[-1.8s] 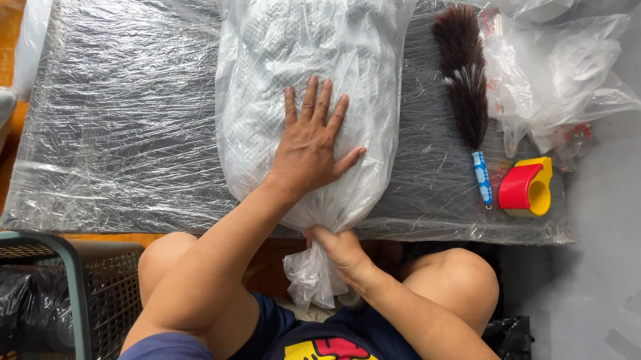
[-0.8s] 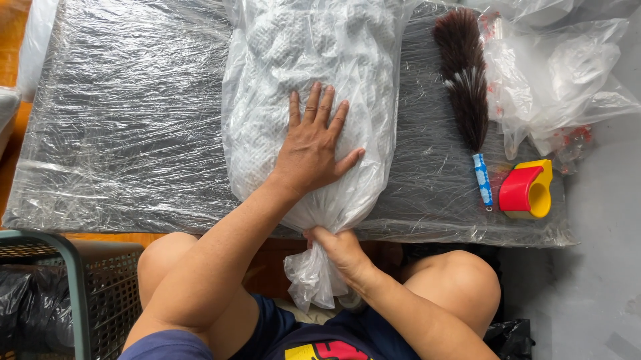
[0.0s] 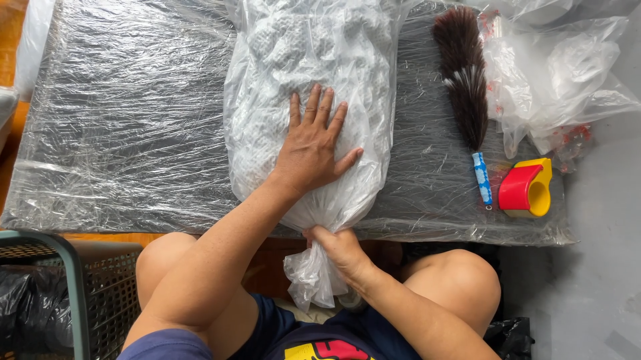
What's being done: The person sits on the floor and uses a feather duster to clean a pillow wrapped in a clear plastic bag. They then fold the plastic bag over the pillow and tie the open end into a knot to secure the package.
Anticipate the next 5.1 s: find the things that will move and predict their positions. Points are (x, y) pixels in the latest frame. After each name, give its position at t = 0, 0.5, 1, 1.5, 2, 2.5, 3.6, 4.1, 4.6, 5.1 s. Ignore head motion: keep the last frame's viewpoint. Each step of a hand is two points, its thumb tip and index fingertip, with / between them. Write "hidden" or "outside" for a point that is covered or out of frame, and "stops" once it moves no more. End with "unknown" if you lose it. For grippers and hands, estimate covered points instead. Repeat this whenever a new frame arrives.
white pillow in clear plastic bag: (311, 103) (310, 104) (312, 104) (314, 102) (313, 103) (312, 106) (314, 110) (326, 120) (330, 125) (334, 118)
left hand: (365, 150)/(345, 105) (364, 150)/(344, 106) (364, 150)/(345, 107) (363, 151)/(344, 108) (362, 151)/(344, 110) (344, 126)/(320, 81) (336, 118)/(308, 81) (301, 54)/(255, 63) (312, 12)/(255, 14) outside
right hand: (308, 229)/(310, 233) (307, 229)/(310, 232) (308, 230)/(309, 231) (308, 230)/(309, 231) (307, 229)/(309, 230) (307, 231)/(310, 234) (306, 230)/(310, 239) (313, 255)/(316, 262) (311, 258)/(315, 256) (309, 258)/(314, 239)

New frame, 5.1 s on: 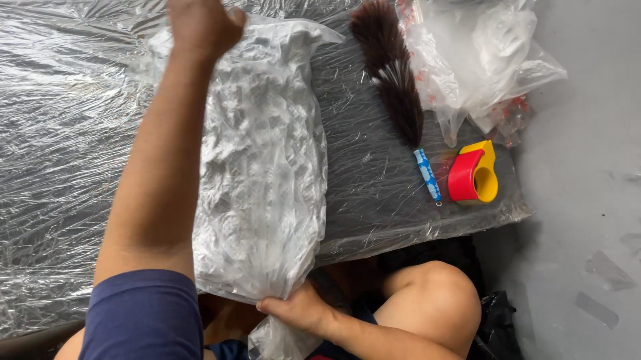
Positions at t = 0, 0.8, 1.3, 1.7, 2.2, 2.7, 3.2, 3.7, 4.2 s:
white pillow in clear plastic bag: (255, 150) (251, 149) (241, 152) (241, 157) stops
left hand: (244, 19)/(226, 8) (320, 83)/(338, 47) (339, 151)/(311, 149) (211, 182)/(169, 182) (215, 190)/(184, 190) (225, 195)/(183, 198) (229, 192)/(186, 193) stops
right hand: (259, 303)/(265, 278) (265, 301)/(269, 283) (266, 298)/(267, 291) (259, 298)/(265, 297) (267, 291)/(272, 295) stops

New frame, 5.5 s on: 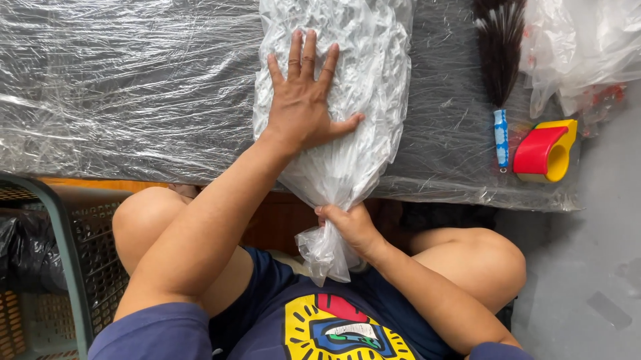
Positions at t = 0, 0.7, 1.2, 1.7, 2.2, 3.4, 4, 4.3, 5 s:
white pillow in clear plastic bag: (335, 72) (332, 76) (333, 71) (332, 80) (333, 90) (334, 80) (335, 79) (336, 77) (335, 73)
left hand: (364, 116)/(335, 41) (416, 357)/(444, 352) unknown

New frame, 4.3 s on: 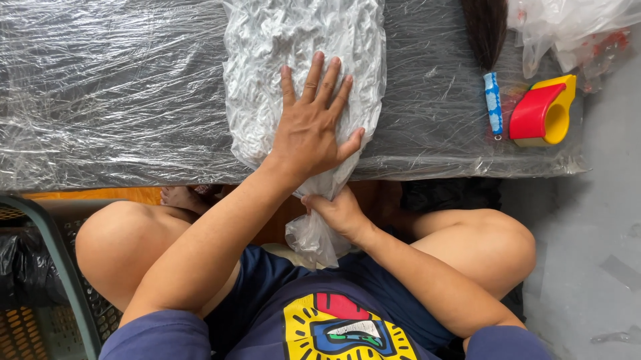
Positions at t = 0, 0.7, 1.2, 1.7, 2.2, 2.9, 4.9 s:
white pillow in clear plastic bag: (304, 60) (304, 56) (305, 57) (306, 61) (306, 62) (310, 47) (315, 39)
left hand: (366, 132)/(353, 77) (370, 132)/(338, 83) (375, 123)/(348, 55) (388, 142)/(377, 78) (389, 136)/(376, 75) (288, 8)/(221, 6) unknown
right hand: (305, 198)/(311, 205) (306, 197)/(309, 201) (304, 198)/(310, 205) (302, 195)/(311, 200) (309, 196)/(315, 210) (309, 198)/(309, 200) (309, 200)/(311, 179)

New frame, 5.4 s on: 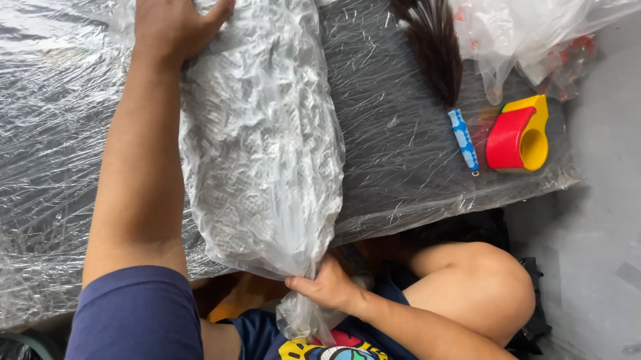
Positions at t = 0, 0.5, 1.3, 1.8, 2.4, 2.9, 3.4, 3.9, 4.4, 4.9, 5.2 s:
white pillow in clear plastic bag: (258, 120) (264, 115) (259, 134) (258, 130) (262, 140) (264, 136) (267, 156) (267, 158) (264, 153) stops
right hand: (289, 281)/(291, 256) (288, 278)/(290, 253) (289, 277)/(289, 267) (289, 280)/(288, 271) (298, 280)/(301, 282) (300, 274)/(304, 277) (302, 274)/(304, 276) (306, 279)/(311, 284) (305, 274)/(308, 273) (304, 278)/(310, 281) (304, 279)/(308, 281)

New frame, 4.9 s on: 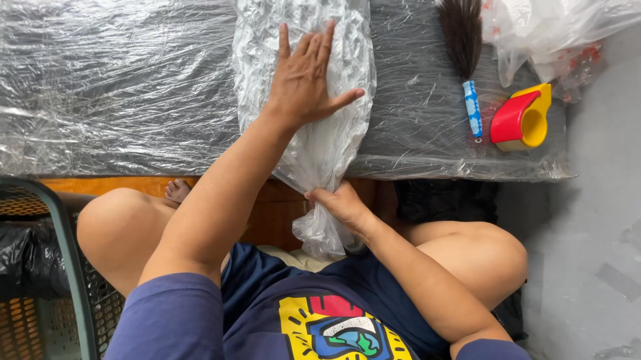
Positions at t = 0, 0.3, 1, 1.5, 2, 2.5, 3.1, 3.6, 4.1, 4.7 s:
white pillow in clear plastic bag: (304, 60) (306, 58) (303, 56) (303, 57) (304, 54) (304, 54) (304, 54) (308, 56) (302, 59) (293, 38)
left hand: (366, 93)/(336, 27) (367, 84)/(329, 22) (385, 103)/(369, 49) (385, 104)/(369, 49) (383, 103)/(370, 48) (383, 102)/(371, 48) (383, 102)/(370, 48) (329, 72)/(286, 19) (271, 60)/(227, 32) (276, 77)/(244, 64)
right hand: (309, 193)/(313, 197) (308, 192)/(311, 196) (308, 192)/(313, 200) (308, 193)/(313, 200) (310, 195)/(314, 203) (310, 196)/(315, 206) (310, 196)/(314, 205) (310, 193)/(310, 192) (306, 190)/(310, 197) (294, 173)/(302, 184)

